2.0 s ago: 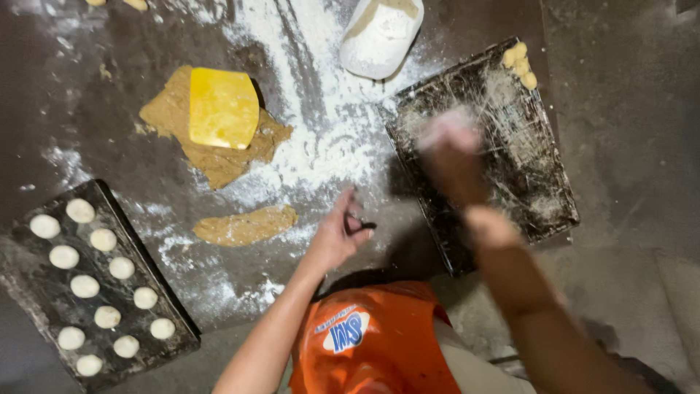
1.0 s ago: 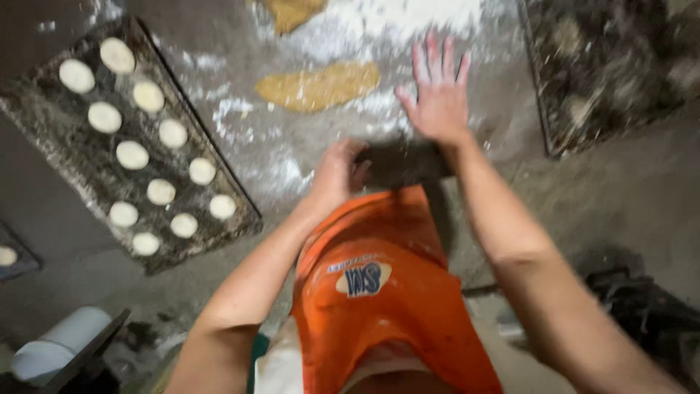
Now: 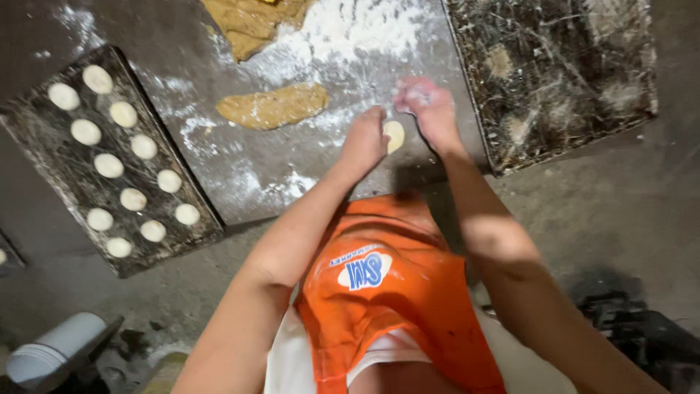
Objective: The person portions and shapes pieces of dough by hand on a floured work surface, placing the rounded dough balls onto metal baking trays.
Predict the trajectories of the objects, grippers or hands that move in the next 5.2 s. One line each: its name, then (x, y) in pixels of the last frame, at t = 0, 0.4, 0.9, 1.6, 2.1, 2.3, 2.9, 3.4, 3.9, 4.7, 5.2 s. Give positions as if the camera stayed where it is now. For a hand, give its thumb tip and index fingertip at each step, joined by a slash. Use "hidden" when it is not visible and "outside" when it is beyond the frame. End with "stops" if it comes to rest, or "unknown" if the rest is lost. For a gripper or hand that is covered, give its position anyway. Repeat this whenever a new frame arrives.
small pale dough piece: (393, 136) (367, 161) (284, 176) (263, 164) (288, 114) (260, 146) (265, 160) (248, 170) (268, 142) (293, 133) (284, 141)
left hand: (388, 136)/(386, 112) (351, 154)/(345, 139) (305, 176)/(291, 172) (272, 168)/(267, 157) (301, 131)/(301, 115) (299, 151)/(296, 122) (284, 156)/(272, 144) (274, 166)/(240, 153) (308, 143)/(262, 116) (292, 138)/(291, 123) (249, 165)/(252, 158)
right hand: (406, 96)/(400, 88) (372, 164)/(366, 142) (322, 61)/(317, 49) (338, 85)/(339, 71) (288, 137)/(277, 117) (281, 156)/(259, 142) (258, 161)/(242, 146) (262, 107)/(240, 84) (280, 90)/(270, 75) (304, 134)/(306, 125) (279, 100)/(259, 88)

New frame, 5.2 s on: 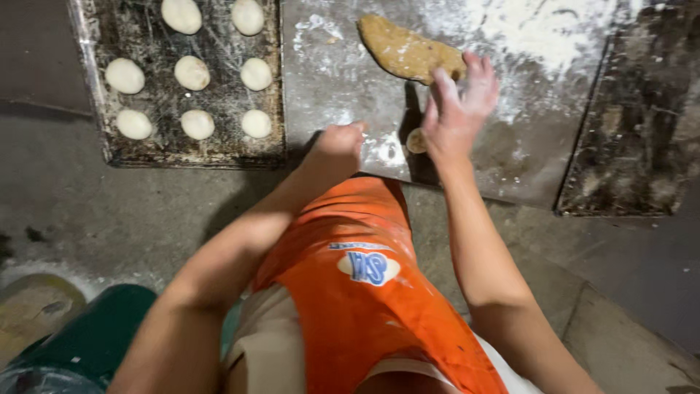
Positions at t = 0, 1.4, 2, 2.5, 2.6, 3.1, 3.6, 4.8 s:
small pale dough piece: (417, 141) (338, 150) (363, 136) (368, 125) (359, 125) (321, 103) (272, 74) hidden
left hand: (356, 142)/(364, 137) (338, 160)/(334, 145) (364, 160)/(355, 143) (350, 124)/(346, 104) (363, 116)/(360, 96) (368, 133)/(367, 113) (266, 170)/(271, 160) (529, 111)/(529, 101)
right hand: (436, 103)/(431, 84) (338, 160)/(335, 148) (345, 153)/(343, 143) (334, 150)/(333, 142) (332, 156)/(332, 150) (301, 165)/(302, 160) (286, 54)/(282, 52) (577, 139)/(586, 125)

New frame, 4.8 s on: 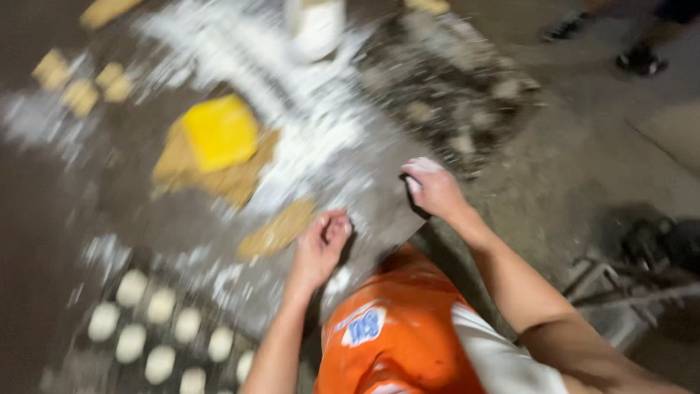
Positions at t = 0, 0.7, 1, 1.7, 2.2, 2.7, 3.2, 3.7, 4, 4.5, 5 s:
small pale dough piece: hidden hidden (432, 61) (325, 208) (338, 205) (350, 202) (362, 199) (367, 211) (384, 206) (323, 210) (300, 228)
left hand: (345, 227)/(343, 216) (379, 182)/(377, 174) (382, 166)/(376, 150) (332, 211)/(327, 206) (347, 222)/(339, 200) (343, 242)/(339, 227) (356, 206)/(355, 198) (362, 209)/(358, 207) (383, 201)/(382, 190) (333, 204)/(319, 203) (301, 215)/(293, 218)
right hand: (411, 180)/(404, 169) (431, 77)/(441, 44) (435, 73)/(442, 50) (355, 184)/(365, 145) (341, 143)/(370, 111) (329, 183)/(331, 154) (358, 164)/(353, 148) (364, 218)/(367, 206) (390, 207)/(386, 190) (352, 118)/(347, 104) (300, 122)/(292, 116)

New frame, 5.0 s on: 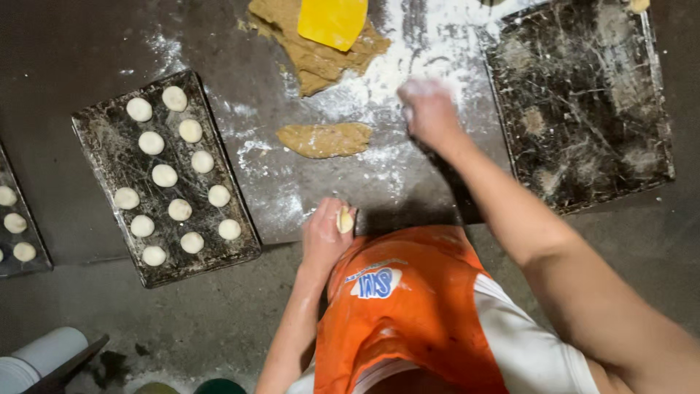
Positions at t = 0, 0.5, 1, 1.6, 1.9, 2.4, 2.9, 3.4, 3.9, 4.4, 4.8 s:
small pale dough piece: (345, 219) (327, 201) (328, 176) (360, 186) (359, 184) (337, 179) (338, 181) (368, 177) (403, 172) (368, 183) (369, 178)
left hand: (353, 208)/(345, 206) (354, 209)/(352, 201) (371, 206)/(365, 198) (415, 229)/(421, 207) (406, 220)/(409, 203) (352, 197)/(334, 178) (340, 201)/(329, 185) (390, 180)/(383, 169) (425, 176)/(419, 165) (356, 202)/(351, 181) (342, 188)/(347, 164)
right hand: (407, 109)/(403, 98) (381, 155)/(378, 135) (414, 181)/(418, 166) (414, 228)/(413, 219) (416, 226)/(426, 180) (402, 137)/(401, 126) (390, 154)/(389, 144) (385, 215)/(379, 170) (423, 181)/(412, 148) (366, 189)/(365, 178) (355, 196)/(345, 185)

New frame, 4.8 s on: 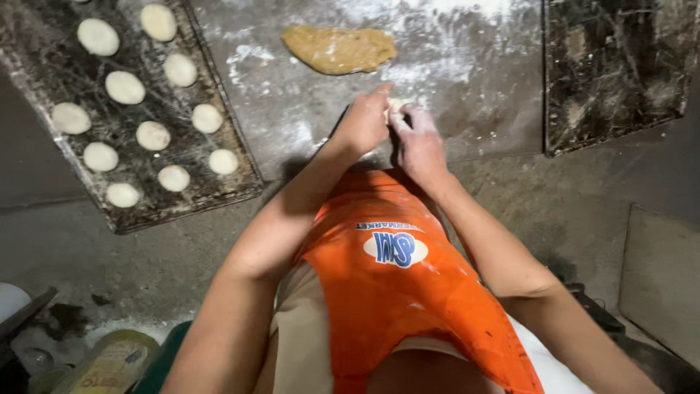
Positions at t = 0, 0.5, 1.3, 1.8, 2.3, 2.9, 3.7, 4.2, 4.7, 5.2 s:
small pale dough piece: (395, 108) (33, 78) stops
small pale dough piece: hidden hidden hidden hidden hidden hidden (437, 125) (382, 179) (406, 162) (429, 146)
left hand: (385, 118)/(392, 89) (286, 157)/(294, 143) (153, 186)/(148, 168) (234, 149)/(234, 132) (479, 131)/(486, 113) (515, 95)/(516, 68) (426, 135)/(433, 116) (376, 175)/(379, 164) (393, 173)/(396, 159) (418, 140)/(415, 133)
right hand: (402, 129)/(392, 115) (395, 53)/(415, 23) outside (310, 139)/(289, 126) (590, 54)/(600, 34) outside (468, 61)/(536, 16) (424, 94)/(448, 58) (405, 125)/(428, 95) (437, 141)/(434, 123)

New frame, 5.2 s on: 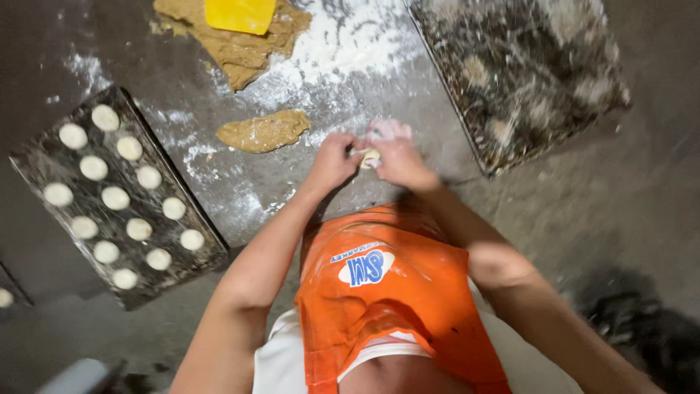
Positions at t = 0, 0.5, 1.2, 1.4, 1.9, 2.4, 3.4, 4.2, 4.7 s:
small pale dough piece: (370, 160) (310, 154) (210, 174) (200, 157) (256, 130) (302, 119) (251, 150) (327, 98) (341, 128)
left hand: (358, 157)/(354, 151) (333, 166)/(321, 160) (211, 181)/(194, 157) (214, 167)/(203, 151) (268, 144)/(267, 126) (327, 124)/(320, 104) (275, 142)/(243, 126) (346, 87)/(337, 83) (341, 139)/(328, 124)
right hand: (375, 154)/(366, 139) (358, 58)/(354, 34) (270, 135)/(256, 109) (303, 101)/(293, 97) (246, 151)/(237, 119) (309, 132)/(298, 108) (278, 57)/(258, 34) (332, 154)/(323, 107) (342, 139)/(341, 127)

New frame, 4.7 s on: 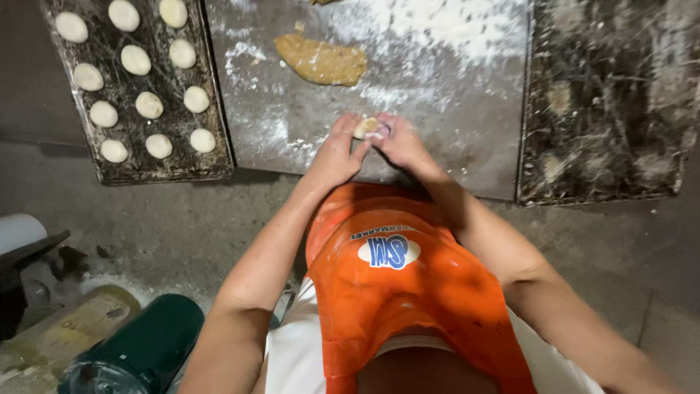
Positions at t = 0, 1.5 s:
small pale dough piece: (367, 128) (241, 96)
left hand: (364, 140)/(358, 120) (235, 140)/(239, 127)
right hand: (365, 139)/(367, 126) (247, 103)/(249, 89)

